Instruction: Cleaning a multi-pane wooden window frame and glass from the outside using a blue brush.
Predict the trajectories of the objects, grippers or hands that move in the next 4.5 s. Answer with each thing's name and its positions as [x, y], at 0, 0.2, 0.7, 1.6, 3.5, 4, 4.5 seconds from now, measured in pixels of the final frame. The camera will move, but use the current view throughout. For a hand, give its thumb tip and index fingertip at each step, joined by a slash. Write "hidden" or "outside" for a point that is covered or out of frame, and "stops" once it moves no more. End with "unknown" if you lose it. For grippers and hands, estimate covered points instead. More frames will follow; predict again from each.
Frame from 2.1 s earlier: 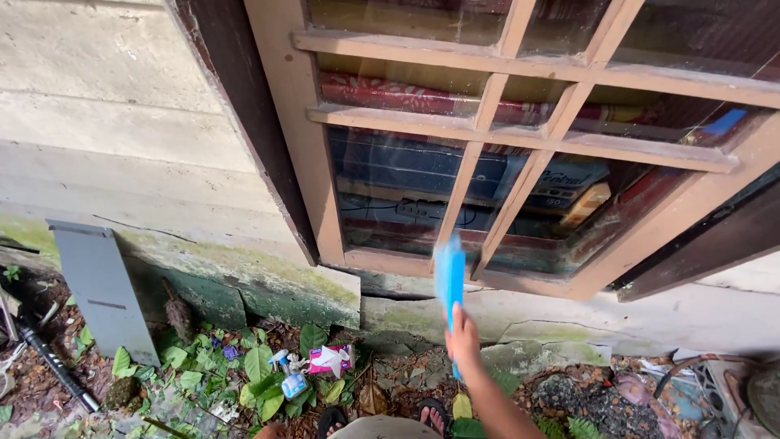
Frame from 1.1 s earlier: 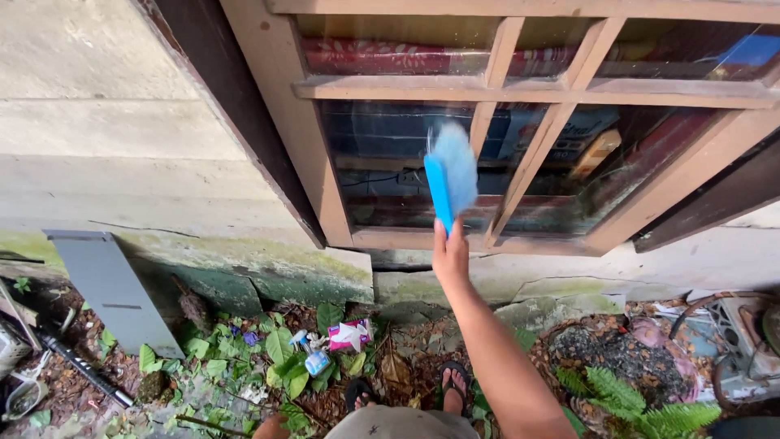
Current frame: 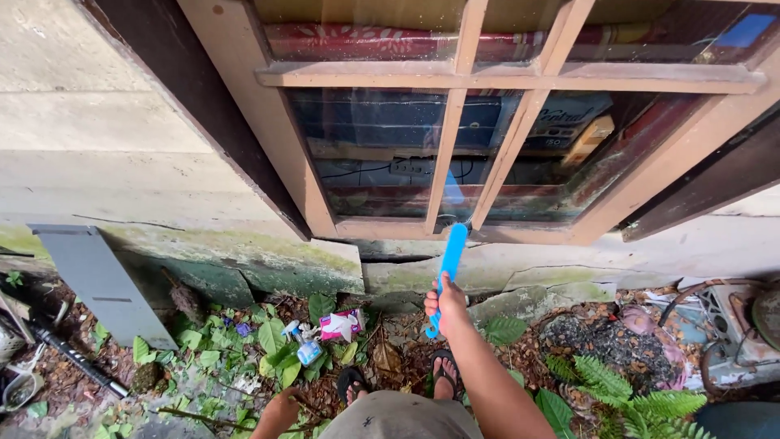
blue hand brush: [450, 266] [451, 268] [456, 276] [456, 268] [620, 240] [736, 139] [654, 112]
left hand: [295, 400]/[302, 388] [295, 410]/[304, 396] [305, 419]/[310, 407] [302, 415]/[303, 404] [309, 287]/[298, 262] [262, 103]/[223, 84] [242, 91]/[224, 83]
right hand: [445, 272]/[434, 285] [446, 274]/[442, 289] [457, 281]/[456, 297] [448, 280]/[440, 289] [598, 258]/[587, 268] [672, 170]/[689, 159] [632, 172]/[689, 125]

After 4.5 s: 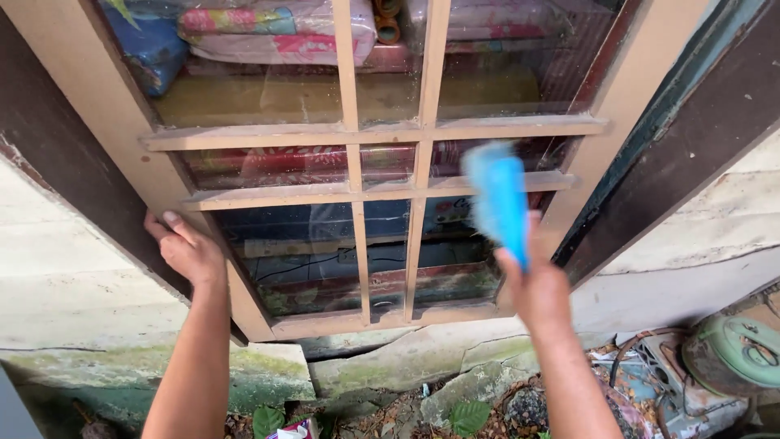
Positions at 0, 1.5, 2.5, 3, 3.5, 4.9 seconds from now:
blue hand brush: [505, 210] [564, 195] [456, 197] [403, 187] [419, 204] [418, 206]
left hand: [166, 218]/[150, 212] [215, 216]/[149, 214] [215, 218]/[148, 217] [216, 219]/[148, 217] [220, 221]/[152, 220] [218, 226]/[152, 219]
right hand: [501, 256]/[531, 217] [583, 226]/[593, 185] [485, 241]/[480, 188] [446, 216]/[425, 177] [481, 205]/[449, 163] [435, 255]/[438, 204]

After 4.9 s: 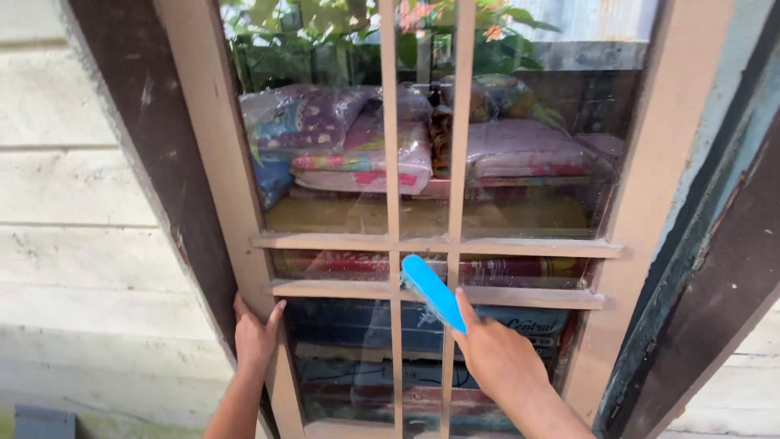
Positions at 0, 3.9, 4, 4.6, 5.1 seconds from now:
blue hand brush: [436, 295] [436, 299] [434, 299] [435, 286] [400, 297]
left hand: [282, 302]/[237, 291] [127, 269]/[106, 290] unknown
right hand: [448, 339]/[455, 296] [490, 348]/[462, 297] [487, 346]/[461, 296] [463, 324]/[463, 287] [429, 343]/[419, 297]

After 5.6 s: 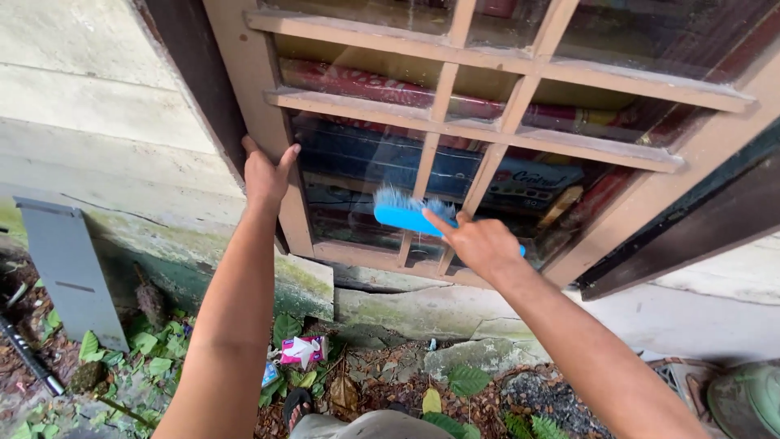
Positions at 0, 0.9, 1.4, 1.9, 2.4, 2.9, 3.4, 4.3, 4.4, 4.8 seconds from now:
blue hand brush: [420, 218] [411, 210] [475, 122] [494, 155] [597, 40] [659, 7] [519, 55] [547, 13] [523, 68] [473, 123]
right hand: [448, 235]/[426, 206] [459, 234]/[436, 206] [515, 180]/[503, 125] [559, 183]/[528, 139] [656, 115]/[627, 25] [772, 71]/[723, 87] [587, 80]/[570, 92] [604, 55]/[592, 46] [572, 114]/[563, 73] [602, 112]/[493, 96]

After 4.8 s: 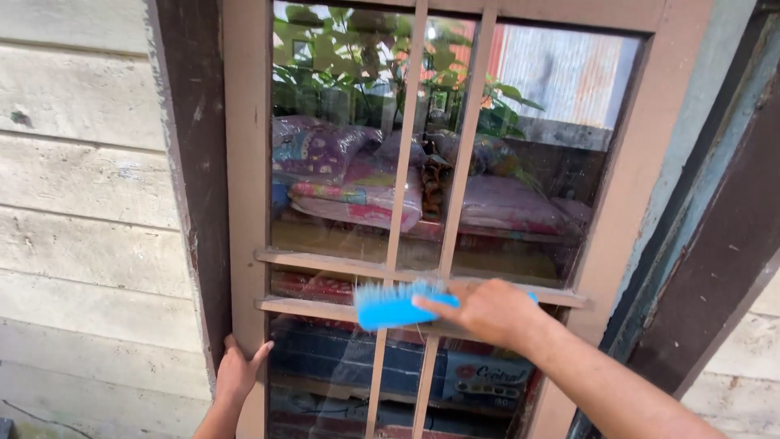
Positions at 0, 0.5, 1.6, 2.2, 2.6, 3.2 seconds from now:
blue hand brush: [406, 309] [361, 255] [327, 163] [334, 29] [300, 213] [309, 31]
left hand: [270, 341]/[231, 337] [272, 339]/[235, 336] [283, 349]/[244, 334] [287, 347]/[245, 333] [281, 343]/[245, 333] [281, 343]/[243, 332]
right hand: [480, 300]/[415, 292] [418, 245]/[388, 246] [369, 179]/[342, 164] [357, 94]/[344, 49] [362, 204]/[316, 204] [328, 94]/[321, 51]

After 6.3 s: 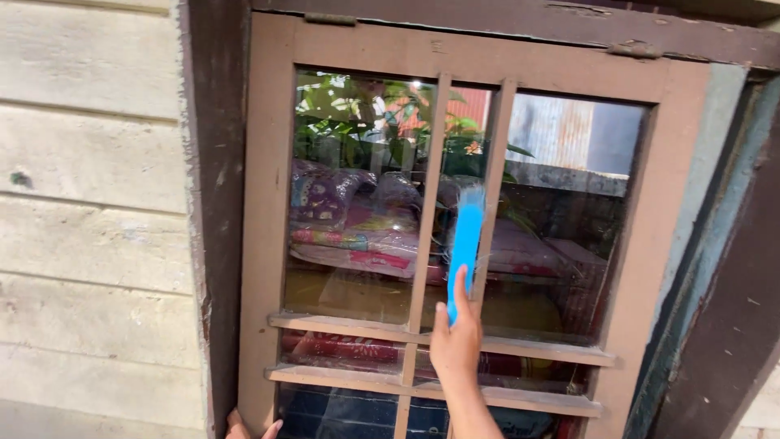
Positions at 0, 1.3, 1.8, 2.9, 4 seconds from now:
blue hand brush: [464, 250] [479, 165] [456, 216] [468, 243] [588, 150]
right hand: [442, 303]/[468, 264] [470, 215]/[485, 177] [455, 261]/[466, 221] [446, 293]/[471, 253] [575, 201]/[604, 172]

